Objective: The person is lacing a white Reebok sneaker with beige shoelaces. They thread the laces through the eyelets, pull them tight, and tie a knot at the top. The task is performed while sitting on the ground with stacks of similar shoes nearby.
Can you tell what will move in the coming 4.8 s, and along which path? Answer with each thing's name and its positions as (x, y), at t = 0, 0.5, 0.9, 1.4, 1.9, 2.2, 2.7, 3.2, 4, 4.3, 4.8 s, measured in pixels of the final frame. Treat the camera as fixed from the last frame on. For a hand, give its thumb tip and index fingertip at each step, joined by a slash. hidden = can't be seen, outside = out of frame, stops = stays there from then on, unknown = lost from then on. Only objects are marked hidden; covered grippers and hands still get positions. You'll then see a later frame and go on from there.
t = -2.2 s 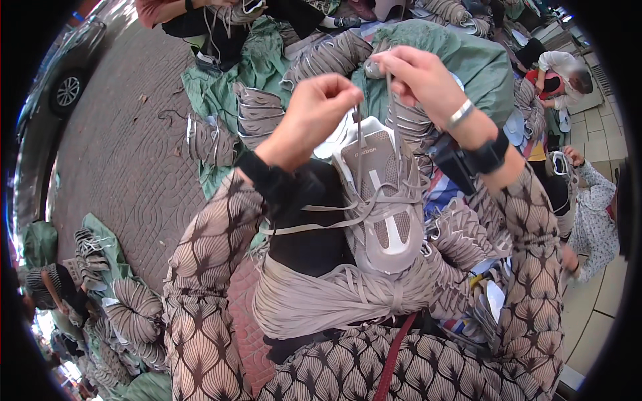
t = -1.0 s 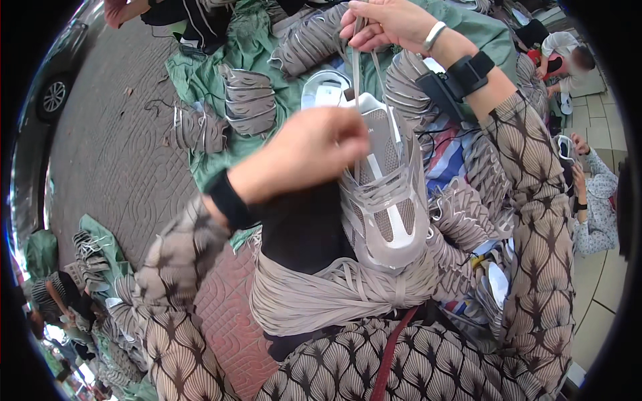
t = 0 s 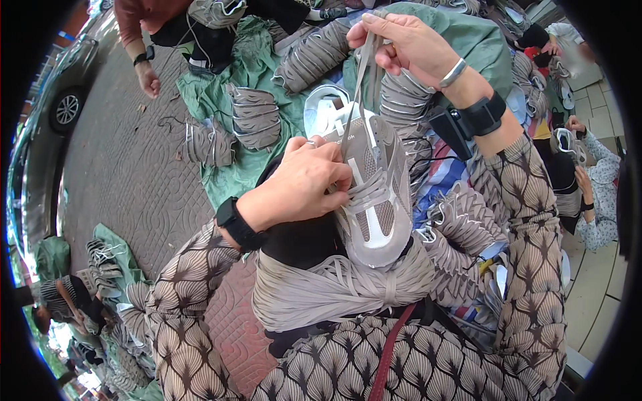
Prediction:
left hand: (343, 198)/(339, 191) (327, 182)/(324, 168) (345, 86)/(364, 115) (215, 58)/(236, 61) (121, 242)/(126, 238) (131, 228)/(133, 223) (314, 187)/(321, 181) (320, 190)/(324, 188) (327, 187)/(324, 177) (332, 186)/(335, 176) (326, 180)/(329, 160)
right hand: (367, 17)/(354, 36) (368, 4)/(354, 21) (320, 14)/(334, 34) (460, 58)/(455, 69) (568, 167)/(566, 166) (555, 163)/(550, 155) (397, 161)/(402, 173) (385, 159)/(396, 159) stops

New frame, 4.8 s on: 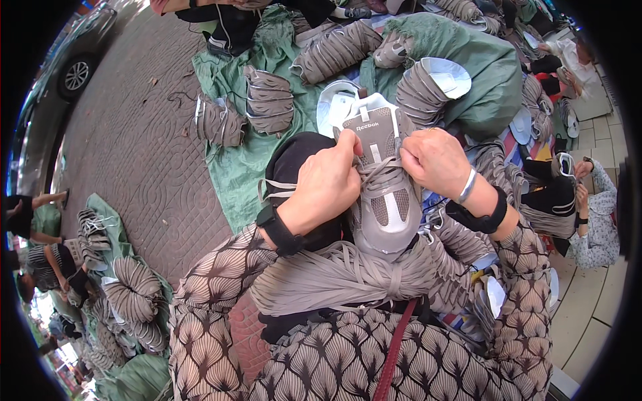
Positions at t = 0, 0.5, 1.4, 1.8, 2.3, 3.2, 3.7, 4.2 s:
left hand: (344, 164)/(350, 145) (347, 170)/(352, 156) (358, 35)/(353, 35) outside (361, 119)/(358, 109) (382, 142)/(373, 136) (379, 160)/(382, 149) (365, 160)/(352, 150)
right hand: (405, 153)/(415, 157) (410, 150)/(408, 133) (353, 40)/(352, 53) outside (387, 9)/(379, 23) (403, 16)/(393, 29) (384, 14)/(376, 28) (393, 3)/(387, 15)

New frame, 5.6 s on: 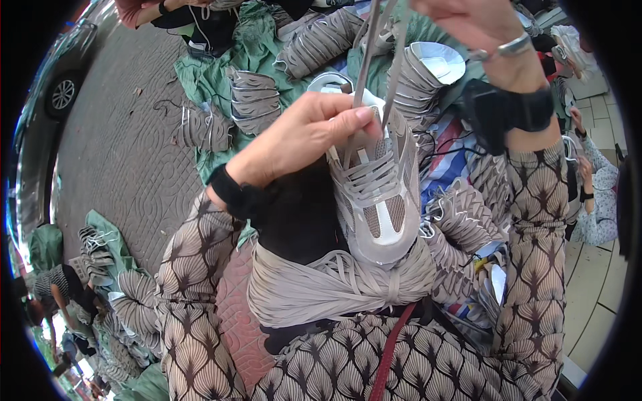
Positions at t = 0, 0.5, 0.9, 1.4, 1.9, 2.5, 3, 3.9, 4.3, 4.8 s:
beige flat shoelace: (370, 174) (371, 178) (363, 190) (362, 194) (366, 182) (365, 176) (366, 173) (356, 168) (359, 160) (339, 155)
left hand: (363, 115)/(369, 138) (399, 90)/(395, 111) (340, 186)/(326, 192) (335, 137)/(333, 91) (358, 131)/(358, 146) (344, 157)/(335, 154) (353, 148)/(343, 142) (341, 145)/(332, 141) (283, 106)/(285, 101) (392, 116)/(374, 99)
right hand: outside (500, 115)/(487, 110) (377, 183)/(367, 195) (354, 168)/(367, 182) (365, 139)/(375, 161) (383, 168)/(368, 158) (390, 164)/(374, 154) (367, 146)/(371, 140) (476, 154)/(472, 148) (473, 208)/(476, 205)

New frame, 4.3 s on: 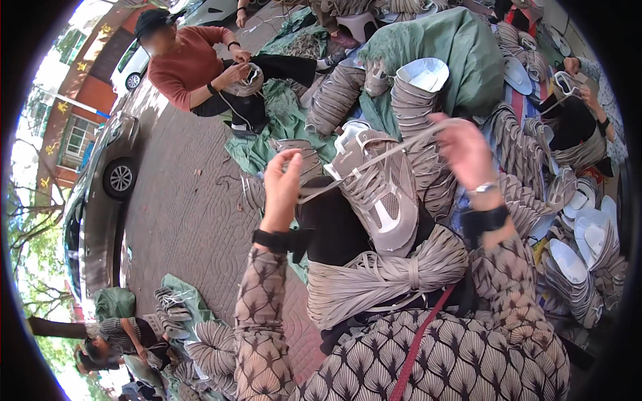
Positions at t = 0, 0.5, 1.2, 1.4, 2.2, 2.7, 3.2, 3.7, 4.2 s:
grey and white Reebok sneaker upper: (379, 190) (379, 190) (379, 190) (379, 190) (373, 187) (362, 188) stops
beige flat shoelace: (371, 180) (377, 189) (371, 180) (368, 182) (368, 183) (360, 187) (348, 188) (345, 181) (349, 180)
left hand: (300, 157)/(302, 154) (371, 136)/(355, 130) (332, 131)/(335, 136) (324, 149)/(325, 136) (336, 151)/(337, 152) (301, 179)/(296, 165) (329, 183)/(339, 193) (299, 181)/(315, 177) (334, 185)/(344, 192)
right hand: (462, 136)/(457, 133) (509, 194)/(511, 190) (424, 156)/(417, 153) (409, 153)/(402, 151) (371, 149)/(366, 146) (345, 171)/(345, 175) (355, 163)/(338, 156) (377, 129)/(353, 114) (379, 162)/(353, 139)

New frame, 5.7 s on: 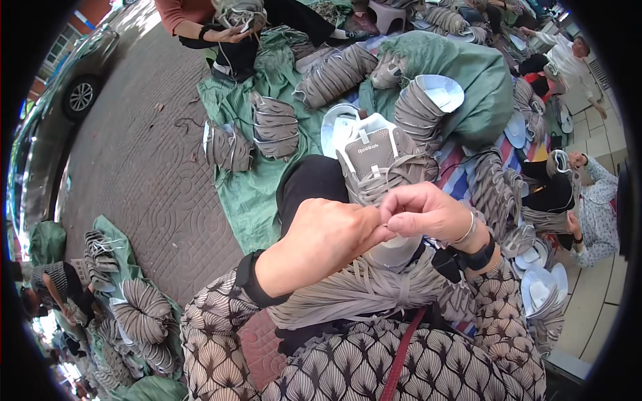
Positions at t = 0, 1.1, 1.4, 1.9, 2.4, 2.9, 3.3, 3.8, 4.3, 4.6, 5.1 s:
beige flat shoelace: (381, 183) (382, 185) (382, 184) (377, 185) (382, 190) (391, 195) (392, 196) (389, 196) (392, 197) (396, 195) (399, 194)
left hand: (388, 235)/(366, 231) (361, 174)/(356, 170) (358, 174)/(355, 168) (198, 211)/(195, 209) (168, 261)/(171, 262) (170, 245)/(172, 248) (201, 203)/(201, 196) (335, 170)/(334, 171) (342, 187)/(339, 189) (349, 188)/(343, 189) (358, 184)/(351, 183)
right hand: (385, 224)/(380, 221) (386, 165)/(386, 163) (383, 164)/(384, 160) (442, 184)/(444, 179) (456, 194)/(455, 187) (513, 188)/(508, 182) (527, 170)/(525, 162) (427, 165)/(420, 161) (419, 166)/(412, 157) stops

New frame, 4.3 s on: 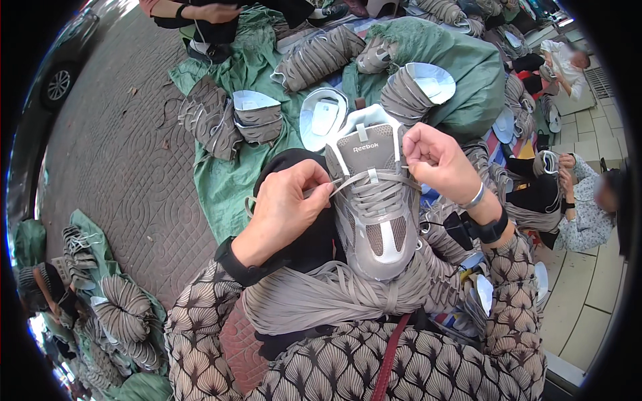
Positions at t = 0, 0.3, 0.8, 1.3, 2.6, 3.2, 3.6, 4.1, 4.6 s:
left hand: (325, 186)/(321, 188) (333, 188)/(326, 189) (343, 184)/(334, 181) (344, 185)/(338, 179) outside/(359, 7) (359, 91)/(362, 108) (328, 18)/(352, 42) (130, 131)/(143, 112) (204, 180)/(202, 163)
right hand: (412, 166)/(406, 156) (408, 168)/(403, 158) (410, 169)/(403, 157) (414, 176)/(407, 159) (373, 55)/(362, 75) (365, 13)/(357, 30) (376, 48)/(382, 68) (543, 122)/(539, 116) (489, 137)/(476, 135)

